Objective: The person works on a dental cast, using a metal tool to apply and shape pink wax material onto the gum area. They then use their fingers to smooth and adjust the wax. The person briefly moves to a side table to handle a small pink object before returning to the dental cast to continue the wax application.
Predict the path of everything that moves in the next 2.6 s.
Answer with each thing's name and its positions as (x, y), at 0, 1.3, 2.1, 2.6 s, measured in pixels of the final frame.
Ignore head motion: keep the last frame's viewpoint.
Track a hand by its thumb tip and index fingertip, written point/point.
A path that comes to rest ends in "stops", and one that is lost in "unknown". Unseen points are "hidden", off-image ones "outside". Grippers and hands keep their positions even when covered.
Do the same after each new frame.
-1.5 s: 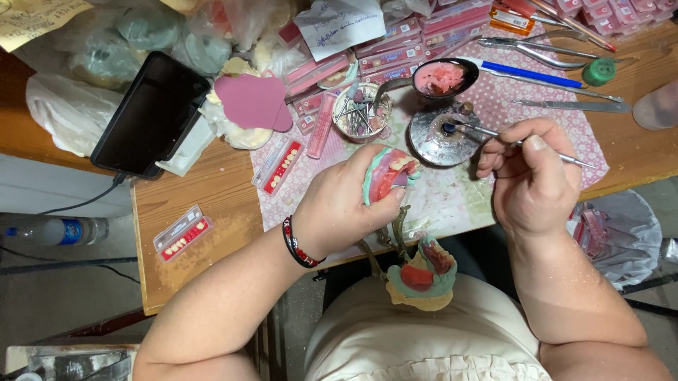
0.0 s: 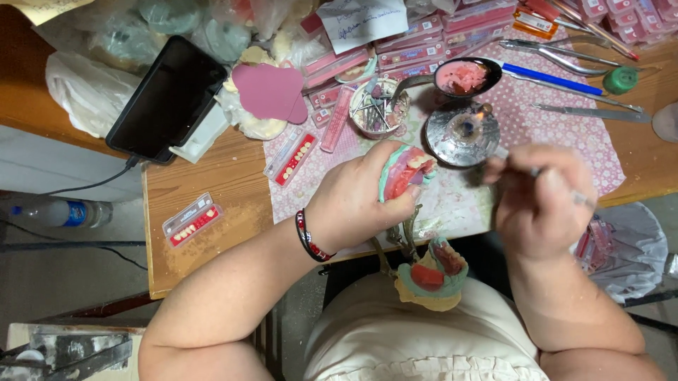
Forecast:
metal wax carving tool: (533, 173) (481, 218) (555, 149) (539, 109)
right hand: (544, 173)/(521, 162) (488, 214)/(457, 209) (555, 136)/(541, 137) (551, 97)/(522, 98)

